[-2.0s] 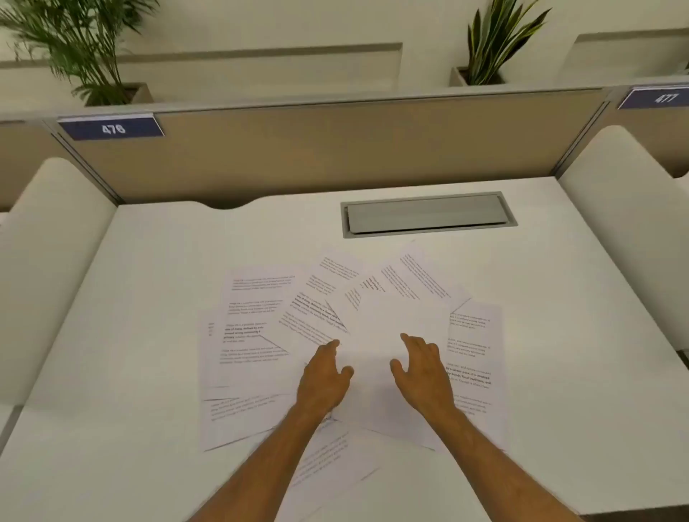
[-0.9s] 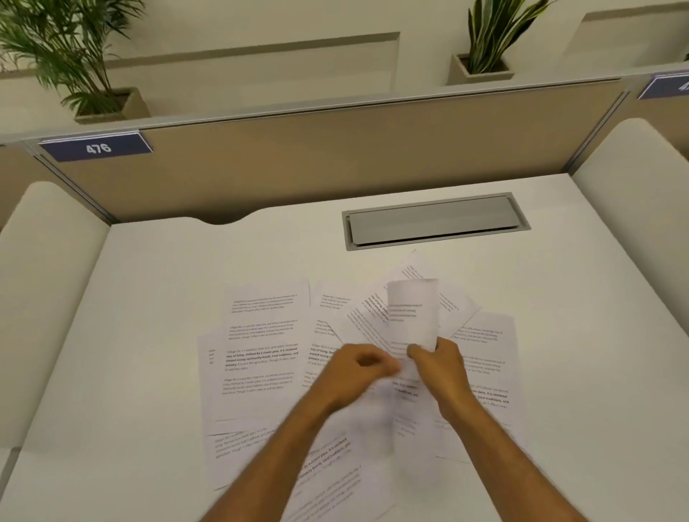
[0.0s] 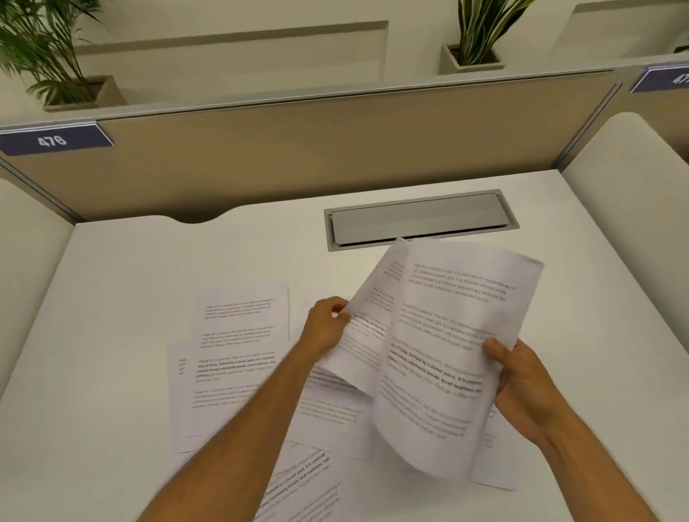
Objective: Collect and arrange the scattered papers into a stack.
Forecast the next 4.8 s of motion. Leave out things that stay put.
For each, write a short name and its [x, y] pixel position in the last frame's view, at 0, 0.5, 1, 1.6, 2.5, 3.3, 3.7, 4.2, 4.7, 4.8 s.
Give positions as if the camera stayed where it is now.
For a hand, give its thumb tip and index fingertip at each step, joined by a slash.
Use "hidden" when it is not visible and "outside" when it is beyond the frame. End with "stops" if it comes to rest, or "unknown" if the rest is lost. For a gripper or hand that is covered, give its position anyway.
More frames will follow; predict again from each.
printed paper sheet: [452, 355] [366, 365] [343, 397] [335, 395] hidden hidden hidden hidden hidden hidden
printed paper sheet: [234, 361] [234, 361] [237, 360] [174, 385] [283, 387] [350, 385] [364, 374] hidden hidden hidden
printed paper sheet: [214, 459] [214, 459] [214, 459] [214, 459] [214, 459] [222, 407] [164, 388] [312, 390] [348, 391] [365, 389]
printed paper sheet: [305, 484] [305, 484] [305, 484] [305, 484] [305, 484] [305, 484] [305, 484] [305, 484] [305, 484] [278, 478]
left hand: [347, 312]/[353, 311] [306, 355]/[313, 354] [217, 370]/[175, 371] [150, 399]/[140, 384] [250, 404]/[232, 373] [203, 438]/[174, 436] [130, 415]/[131, 404] [270, 405]/[257, 380] [266, 421]/[245, 403] [252, 454]/[216, 440]
right hand: [484, 342]/[467, 325] [405, 357]/[415, 338] [375, 372]/[377, 353] [370, 367]/[372, 346] [340, 353]/[332, 349] [383, 379]/[383, 357] [396, 370]/[397, 348] [348, 369]/[343, 359] [389, 370]/[382, 351] [401, 370]/[397, 351]

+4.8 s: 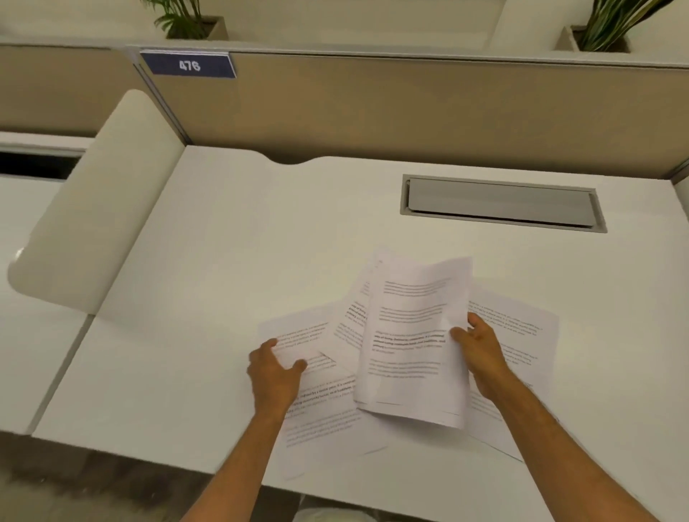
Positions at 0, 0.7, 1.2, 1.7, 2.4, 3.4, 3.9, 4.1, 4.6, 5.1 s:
printed paper sheet: [412, 339] [425, 333] [417, 326] hidden hidden hidden hidden hidden hidden hidden
printed paper sheet: [321, 390] [302, 380] [331, 310] [334, 341] [308, 314] [271, 325] [269, 317] [259, 317] hidden hidden
printed paper sheet: [351, 317] [351, 317] [351, 317] [351, 317] [351, 317] [389, 327] [377, 306] [347, 309] [363, 332] [370, 322]
printed paper sheet: [511, 366] [511, 366] [511, 366] [511, 366] [511, 366] [511, 366] [511, 366] [511, 366] [511, 366] [497, 346]
left hand: [305, 363]/[277, 345] [270, 377]/[267, 367] [296, 310]/[294, 289] [309, 325]/[313, 310] [286, 300]/[287, 290] [245, 322]/[242, 306] [251, 317]/[249, 300] [266, 312]/[263, 296] [307, 306]/[319, 300] [327, 317]/[327, 295]
right hand: [452, 330]/[451, 314] [468, 338]/[470, 316] [433, 332]/[436, 311] [387, 332]/[390, 313] [409, 315]/[412, 318] [380, 352]/[438, 326] [403, 322]/[409, 309] [373, 325]/[379, 312] [390, 335]/[394, 320] [505, 384]/[563, 386]

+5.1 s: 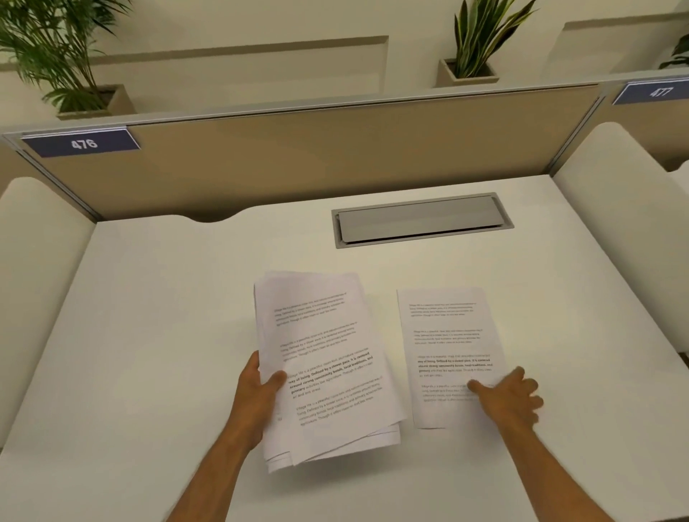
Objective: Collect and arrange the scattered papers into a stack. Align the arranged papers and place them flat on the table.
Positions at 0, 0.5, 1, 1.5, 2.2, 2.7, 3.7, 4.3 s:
printed paper sheet: [452, 355] [433, 303] [327, 351] [328, 351] [319, 336] [318, 337] [335, 342] [338, 340]
left hand: [283, 374]/[278, 351] [273, 369]/[268, 346] [276, 358]/[269, 339] [270, 348]/[284, 332] [273, 337]/[274, 310] [259, 317]/[216, 270] [266, 359]/[273, 346] [268, 368]/[263, 345]
right hand: [468, 390]/[517, 376] [456, 333]/[460, 313] [361, 367]/[368, 344] [373, 329]/[366, 318] [373, 337]/[373, 316] [383, 327]/[369, 329] [408, 360]/[404, 356] [402, 371]/[399, 370]

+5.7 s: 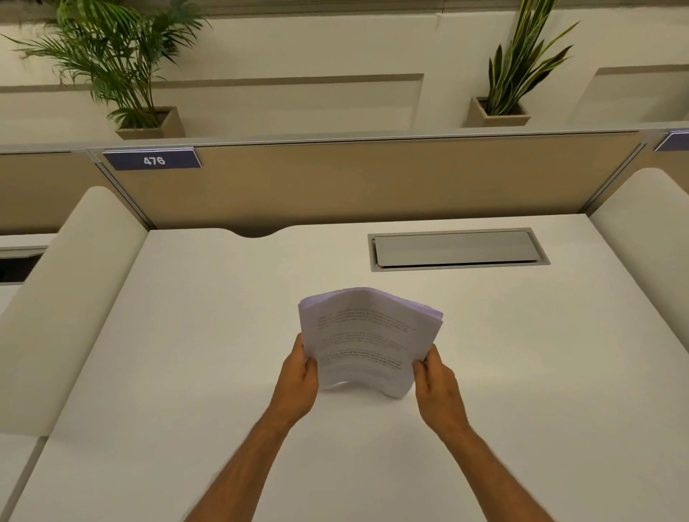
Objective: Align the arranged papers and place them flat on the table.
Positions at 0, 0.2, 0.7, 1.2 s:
printed paper sheet: [366, 342] [362, 343] [330, 294] [321, 275]
left hand: [315, 355]/[323, 331] [312, 358]/[322, 344] [282, 307]/[284, 290] [285, 283]/[286, 270]
right hand: [417, 361]/[405, 348] [414, 365]/[403, 356] [380, 295]/[376, 291] [359, 276]/[357, 275]

